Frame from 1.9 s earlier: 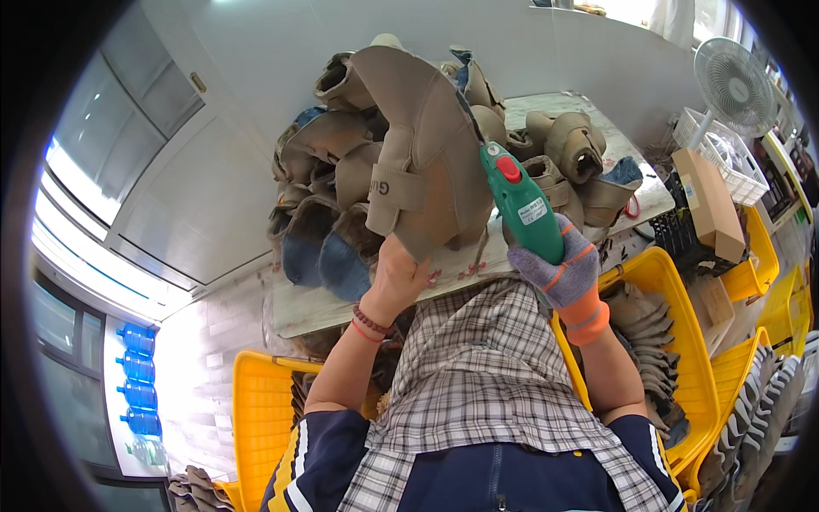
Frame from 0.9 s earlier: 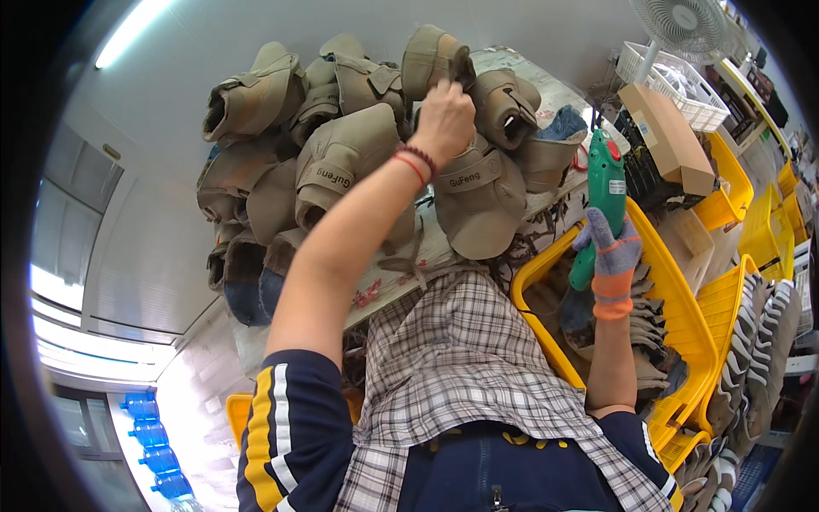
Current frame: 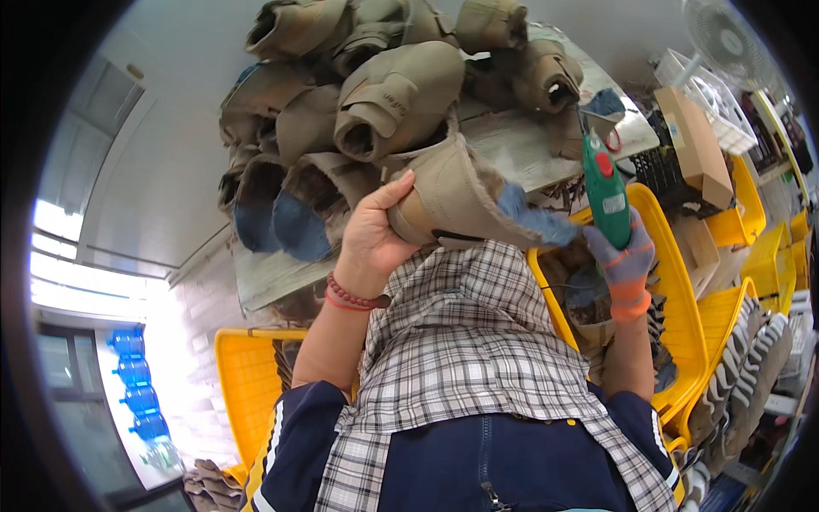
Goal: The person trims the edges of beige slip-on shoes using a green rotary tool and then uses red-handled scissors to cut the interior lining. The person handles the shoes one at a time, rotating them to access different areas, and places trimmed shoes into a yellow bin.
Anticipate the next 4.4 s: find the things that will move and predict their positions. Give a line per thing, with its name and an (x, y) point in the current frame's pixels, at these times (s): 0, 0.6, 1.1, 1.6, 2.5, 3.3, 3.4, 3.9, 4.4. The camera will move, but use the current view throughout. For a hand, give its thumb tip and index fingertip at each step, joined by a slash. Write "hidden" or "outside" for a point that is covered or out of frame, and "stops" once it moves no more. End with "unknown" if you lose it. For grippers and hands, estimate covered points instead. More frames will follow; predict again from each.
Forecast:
green electric cutter: (605, 192) (531, 224) (516, 238) (511, 227) (478, 139) stops
beige shoe upper: (458, 198) (339, 186) (347, 174) (330, 153) outside hidden hidden hidden hidden
beige shoe upper: hidden hidden hidden hidden (600, 306) (590, 307) (591, 302) (563, 186) (409, 162)
left hand: (405, 173)/(430, 166) (295, 163)/(310, 153) (318, 182)/(338, 150) (348, 234)/(338, 183) outside (484, 92)/(503, 93) (488, 200)/(507, 198) (508, 226)/(499, 202) (348, 179)/(369, 158)
right hand: (586, 230)/(607, 203) (539, 252)/(563, 203) (519, 264)/(541, 212) (499, 264)/(523, 215) (469, 166)/(493, 143) (588, 350)/(591, 351) (584, 344)/(586, 349) (538, 226)/(524, 220) (501, 177)/(519, 154)

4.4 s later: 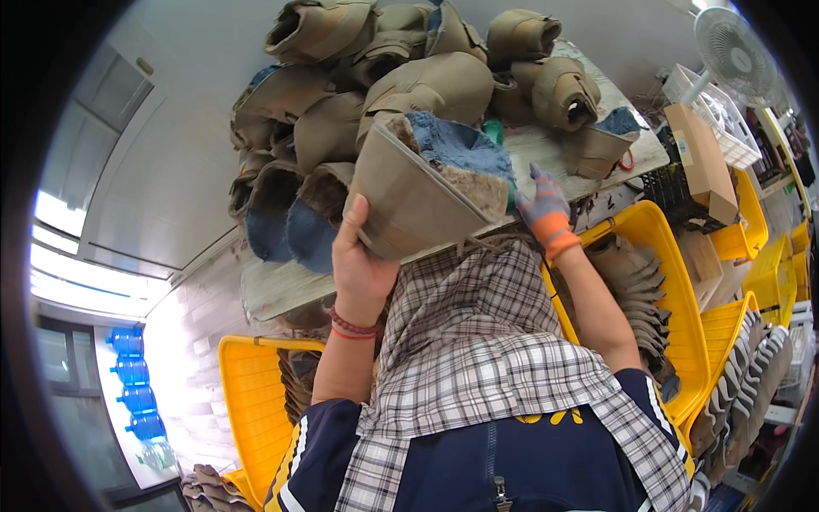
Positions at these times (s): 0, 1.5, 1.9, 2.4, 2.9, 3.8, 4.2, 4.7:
green electric cutter: (496, 143) (521, 248) (509, 256) (491, 263) (476, 239) (536, 173) (495, 149) (515, 170)
beige shoe upper: (422, 186) (377, 225) (377, 229) (353, 201) (351, 183) (425, 100) outside hidden
left hand: (352, 200)/(376, 174) (310, 218)/(331, 205) (312, 220)/(338, 206) (307, 256)/(307, 209) (385, 256)/(373, 220) (384, 184)/(388, 150) outside outside
right hand: (517, 192)/(536, 167) (529, 280)/(545, 228) (518, 287)/(532, 231) (492, 304)/(507, 241) (476, 288)/(486, 225) (523, 199)/(540, 188) (487, 184)/(492, 171) (645, 342)/(646, 348)

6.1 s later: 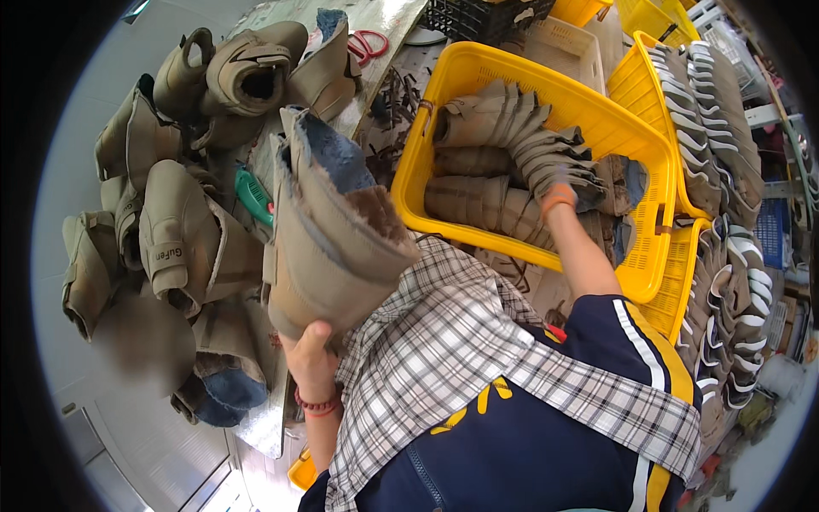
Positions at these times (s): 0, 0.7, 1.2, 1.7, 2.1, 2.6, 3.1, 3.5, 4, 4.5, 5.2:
green electric cutter: (253, 196) (253, 196) (253, 196) (253, 196) (243, 185) (278, 169) (245, 327) (265, 327) (252, 367) (230, 393) (203, 395)
small stack of beige shoe uppers: (333, 230) (255, 304) (201, 388) (208, 412) (203, 420) (201, 444) (224, 422) (222, 419) (220, 420) (197, 431) (199, 410)
thick stack of beige shoe uppers: (569, 173) (578, 180) (595, 174) (141, 180) (124, 252) stops
left hand: (307, 319)/(293, 283) (237, 433)/(231, 388) (245, 495)/(223, 456) (252, 490)/(234, 462) (243, 487)/(228, 460) (213, 486)/(195, 472) (226, 467)/(209, 457) (219, 463)/(203, 451) (224, 471)/(208, 449) (238, 480)/(216, 455) (276, 411)/(264, 408)
right hand: (547, 195)/(545, 178) (572, 175)/(568, 173) (624, 188)/(610, 177) (153, 128)/(157, 129) (261, 191)/(259, 159) (297, 174)/(306, 166) (289, 328)/(243, 299) (304, 324)/(256, 302) (293, 357)/(228, 344) (273, 398)/(222, 374) (251, 413)/(209, 372)

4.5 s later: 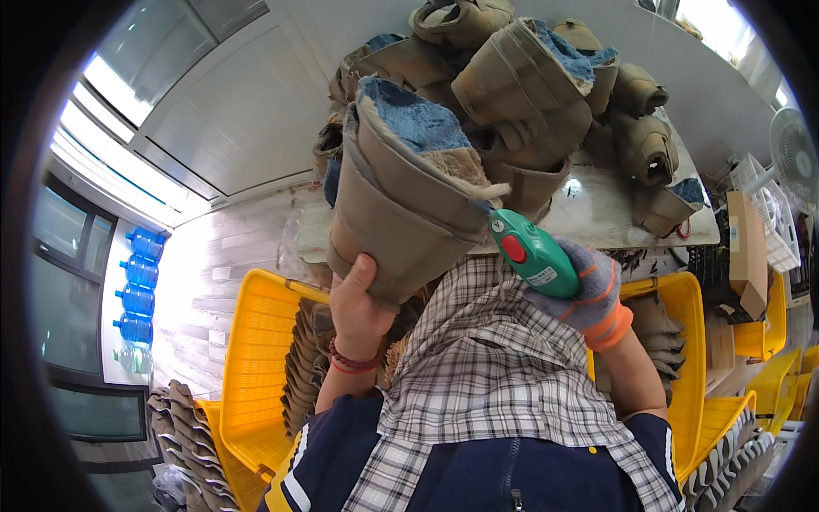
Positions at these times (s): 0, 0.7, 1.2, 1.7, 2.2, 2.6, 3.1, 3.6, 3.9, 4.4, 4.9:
green electric cutter: (534, 253) (525, 224) (581, 170) (607, 230) (616, 225) (617, 215) (580, 177) (538, 231) (528, 236) (516, 231) (520, 216)
small stack of beige shoe uppers: (407, 192) (404, 185) (418, 169) outside outside outside (344, 65) (386, 170) (393, 173) (382, 153) (398, 135)
left hand: (359, 258)/(364, 217) (455, 283)/(458, 270) (420, 269)/(405, 241) outside outside outside (258, 88)/(273, 69) (308, 170)/(324, 151) (317, 169)/(337, 145) (327, 188)/(340, 150) (419, 221)/(416, 193)
right hand: (527, 294)/(550, 243) (516, 278)/(540, 226) (562, 222)/(577, 201) (591, 265)/(604, 254) (598, 258)/(612, 249) (600, 249)/(613, 238) (568, 217)/(603, 173) (538, 260)/(566, 212) (525, 271)/(556, 218) (511, 278)/(535, 220) (513, 277)/(537, 216)

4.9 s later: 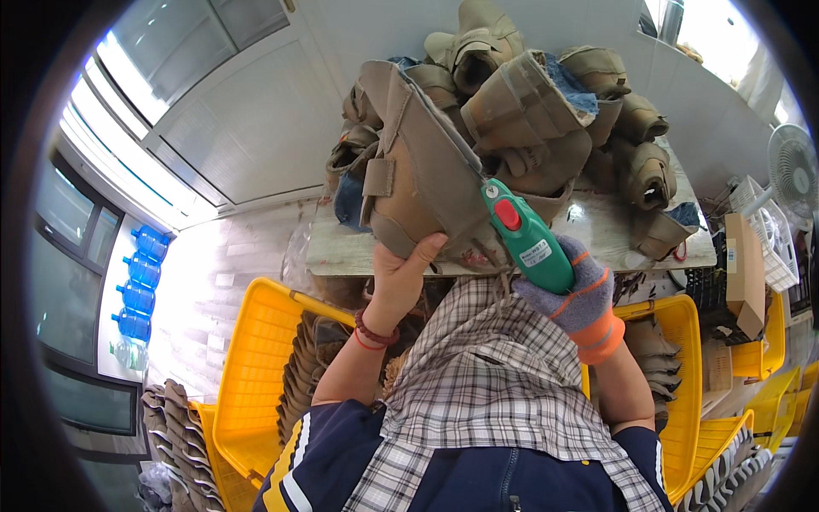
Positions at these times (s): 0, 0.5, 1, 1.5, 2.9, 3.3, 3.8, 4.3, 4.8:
green electric cutter: (526, 237) (531, 217) (589, 237) (614, 245) (616, 212) (604, 218) (591, 221) (575, 208) (586, 183)
small stack of beige shoe uppers: (420, 160) (429, 187) outside (581, 68) stops
thick stack of beige shoe uppers: (525, 102) (525, 102) (525, 102) (530, 103) (473, 131) (474, 144) (478, 147) (459, 134) (471, 124)
left hand: (436, 238)/(435, 213) (465, 275)/(469, 260) (458, 9)/outside (457, 109)/(458, 116) (366, 125)/(382, 109) (370, 135)/(387, 123) (375, 152)/(396, 132) (427, 211)/(414, 166) (453, 241)/(471, 221)
right hand: (518, 291)/(540, 238) (522, 269)/(542, 230) (578, 269)/(591, 256) (600, 271)/(611, 262) (612, 237)/(642, 208) (596, 245)/(627, 211) (580, 256)/(613, 215) (557, 252)/(586, 211) (566, 229)/(589, 203)

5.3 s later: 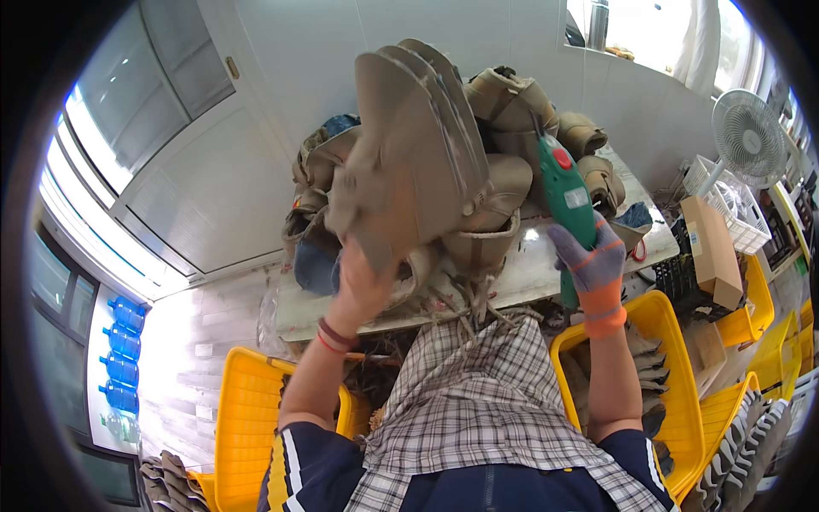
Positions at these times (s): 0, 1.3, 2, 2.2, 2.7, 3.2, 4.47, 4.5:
green electric cutter: (566, 192) (578, 232) (545, 262) (538, 265) (520, 266) (500, 247) (590, 215) (591, 219)
thick stack of beige shoe uppers: (409, 154) (356, 49) (413, 211) (417, 214) (406, 212) (392, 204) (366, 67) (367, 53)
left hand: (399, 249)/(400, 221) (288, 59)/(301, 48) (327, 212)/(344, 198) (336, 213)/(352, 199) (336, 228)/(352, 202) (369, 262)/(359, 220) (353, 128)/(345, 102) (355, 97)/(348, 73)
right hand: (551, 230)/(564, 222) (563, 260)/(590, 230) (544, 289)/(568, 250) (539, 291)/(561, 251) (517, 299)/(541, 255) (493, 292)/(512, 245) (573, 241)/(582, 234) (576, 246)/(585, 239)

